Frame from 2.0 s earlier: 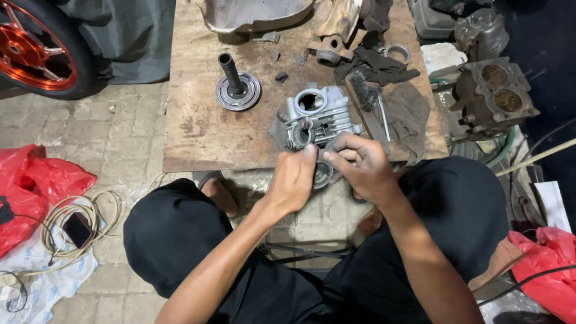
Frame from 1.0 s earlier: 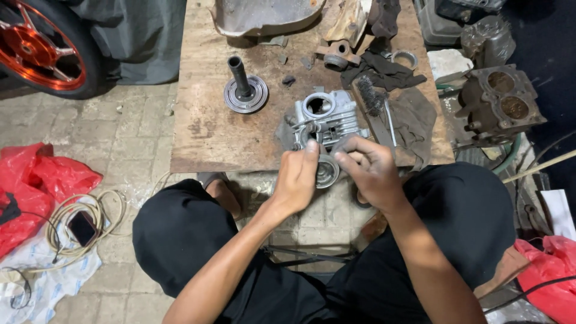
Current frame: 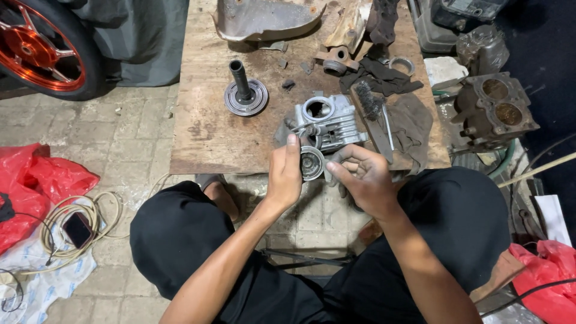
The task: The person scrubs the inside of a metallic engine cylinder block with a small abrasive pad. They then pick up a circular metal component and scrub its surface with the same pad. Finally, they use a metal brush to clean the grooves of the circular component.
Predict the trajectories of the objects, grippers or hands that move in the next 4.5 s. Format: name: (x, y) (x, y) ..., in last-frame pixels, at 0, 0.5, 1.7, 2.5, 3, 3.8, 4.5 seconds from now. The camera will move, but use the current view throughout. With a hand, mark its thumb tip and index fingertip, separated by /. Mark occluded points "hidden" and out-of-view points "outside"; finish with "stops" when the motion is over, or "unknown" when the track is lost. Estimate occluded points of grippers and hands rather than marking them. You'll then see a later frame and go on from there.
round metal cap: (309, 164) (312, 167) (317, 174) (310, 169) stops
small gray abrasive pad: (329, 167) (328, 157) (331, 156) (356, 147) (358, 144) (356, 148) (336, 160)
left hand: (290, 138)/(313, 166) (298, 146)/(318, 170) (306, 147)/(305, 180) (296, 140)/(307, 173) (300, 138)/(311, 171) (301, 141)/(316, 171) (304, 139)/(317, 171)
right hand: (333, 164)/(333, 167) (326, 161)/(326, 156) (336, 161)/(332, 157) (366, 147)/(366, 149) (363, 148)/(353, 142) (360, 152)/(351, 149) (342, 160)/(343, 151)

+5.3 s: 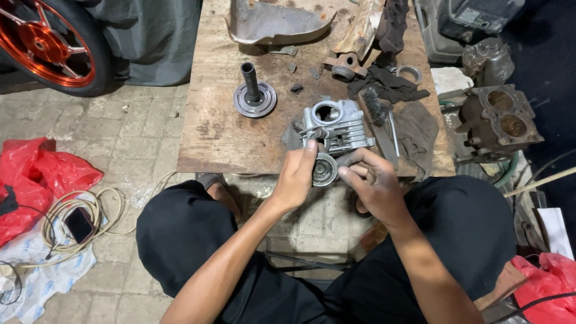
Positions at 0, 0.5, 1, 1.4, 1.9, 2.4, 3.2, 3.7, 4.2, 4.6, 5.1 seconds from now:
round metal cap: (322, 169) (316, 158) (322, 165) (324, 169) (328, 179) (340, 187) (335, 165) (327, 161) (325, 164) (328, 168) (334, 176)
small gray abrasive pad: (343, 163) (336, 164) (341, 161) (341, 160) (342, 164) (346, 163) (350, 150) (355, 155) (341, 155) (345, 158) (343, 160)
left hand: (309, 144)/(327, 170) (298, 139)/(323, 159) (299, 147)/(326, 165) (307, 147)/(323, 174) (321, 153)/(318, 187) (336, 163)/(323, 193) (315, 141)/(341, 171) (326, 141)/(329, 167) (309, 141)/(328, 174) (314, 148)/(318, 181) (327, 155)/(330, 191)
right hand: (344, 167)/(343, 165) (335, 169)/(336, 160) (332, 169)/(340, 155) (338, 169)/(340, 157) (344, 169)/(345, 170) (351, 167)/(355, 176) (353, 153)/(351, 155) (354, 158)/(352, 165) (345, 160)/(343, 157) (349, 163)/(348, 162) (353, 162)/(350, 167)

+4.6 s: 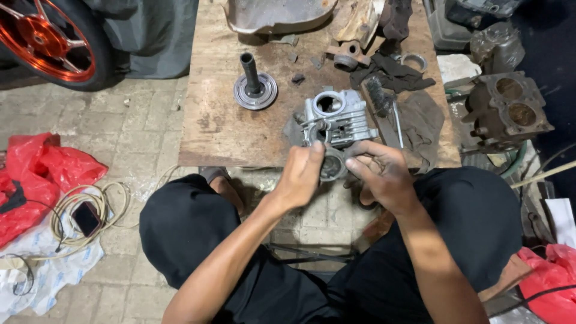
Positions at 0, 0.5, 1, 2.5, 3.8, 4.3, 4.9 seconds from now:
round metal cap: (330, 165) (337, 173) (333, 161) (307, 106) (335, 141) (305, 152) (274, 124)
small gray abrasive pad: (347, 155) (346, 157) (366, 142) (395, 102) (407, 120) hidden hidden
thin silver metal scraping tool: (398, 125) (398, 125) (398, 125) (398, 125) (398, 125) (437, 93) (396, 138)
left hand: (316, 145)/(321, 178) (329, 152)/(333, 188) (311, 138)/(345, 153) (279, 97)/(320, 98) (311, 126)/(349, 119) (288, 155)/(308, 145) (252, 115)/(273, 101)
right hand: (352, 160)/(350, 158) (356, 158)/(353, 163) (370, 148)/(373, 140) (393, 109)/(392, 98) (403, 125)/(409, 120) (427, 101)/(430, 94) (384, 116)/(384, 124)

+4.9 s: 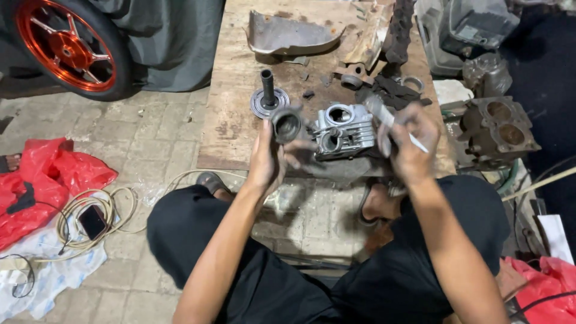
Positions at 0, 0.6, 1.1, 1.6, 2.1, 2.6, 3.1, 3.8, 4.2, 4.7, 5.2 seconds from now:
round metal cap: (286, 125) (298, 162) (299, 168) (296, 165) (294, 159) (292, 159) (293, 159) (296, 158) stops
thin silver metal scraping tool: (401, 131) (327, 173) (323, 173) (320, 173) (323, 174) (312, 185) (325, 164) (319, 173) (324, 171) (317, 166) (319, 171)
left hand: (266, 115)/(286, 104) (284, 151)/(298, 150) (282, 157)/(300, 155) (281, 152)/(299, 148) (274, 145)/(299, 151) (274, 143)/(294, 147) (282, 142)/(304, 161) (283, 137)/(305, 160) (279, 140)/(300, 137) (279, 136)/(301, 134) (283, 140)/(297, 161)
right hand: (393, 120)/(392, 128) (333, 165)/(321, 172) (327, 164)/(323, 177) (323, 168)/(322, 178) (331, 168)/(318, 173) (316, 178)/(309, 194) (335, 158)/(318, 166) (311, 166)/(308, 164) (321, 160)/(314, 172) (313, 159)/(309, 174) (301, 167)/(302, 170)

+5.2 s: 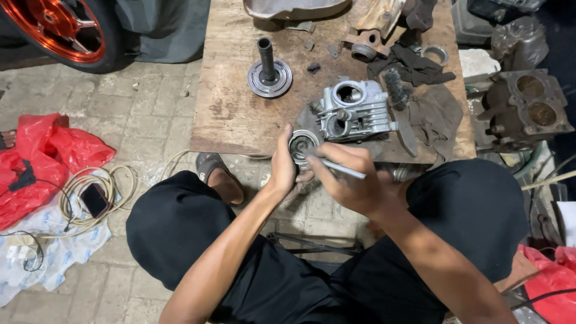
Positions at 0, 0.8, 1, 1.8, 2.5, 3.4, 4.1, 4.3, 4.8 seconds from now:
thin silver metal scraping tool: (335, 166) (339, 167) (336, 177) (335, 166) (330, 164) (348, 166) (347, 168) (349, 159) (340, 166)
left hand: (287, 127)/(302, 149) (294, 128)/(316, 164) (295, 127)/(310, 161) (291, 124)/(309, 151) (292, 119)/(305, 151) (294, 122)/(314, 146) (288, 127)/(311, 152) (285, 128)/(310, 158) (277, 129)/(301, 147)
right hand: (308, 156)/(309, 161) (318, 158)/(312, 162) (316, 164)/(312, 161) (315, 151)/(316, 157) (311, 147)/(310, 150) (321, 151)/(322, 155) (325, 149)/(325, 159) (325, 146)/(320, 154) (320, 152)/(319, 160)

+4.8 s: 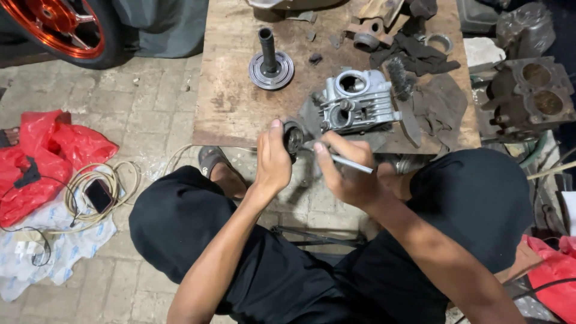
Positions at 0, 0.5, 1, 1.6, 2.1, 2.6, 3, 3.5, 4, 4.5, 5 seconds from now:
round metal cap: (293, 138) (295, 138) (295, 143) (298, 142) (299, 145) (298, 145) (300, 146) stops
thin silver metal scraping tool: (338, 159) (338, 159) (341, 167) (334, 166) (337, 167) (343, 156) (348, 166) (353, 175) (356, 171) (356, 179) (354, 168)
left hand: (273, 123)/(299, 140) (284, 119)/(295, 125) (286, 113)/(300, 156) (281, 124)/(309, 143) (290, 127)/(299, 128) (288, 128)/(305, 156) (285, 132)/(298, 158) (286, 133)/(298, 160) (291, 133)/(302, 159) (293, 131)/(316, 156) (287, 132)/(297, 160)
right hand: (317, 146)/(317, 153) (312, 145)/(314, 149) (318, 160)/(314, 155) (312, 153)/(310, 152) (316, 151)/(310, 153) (323, 142)/(314, 149) (329, 151)/(314, 159) (338, 154)/(330, 154) (336, 157)/(329, 172) (335, 150)/(340, 179) (330, 159)/(325, 151)

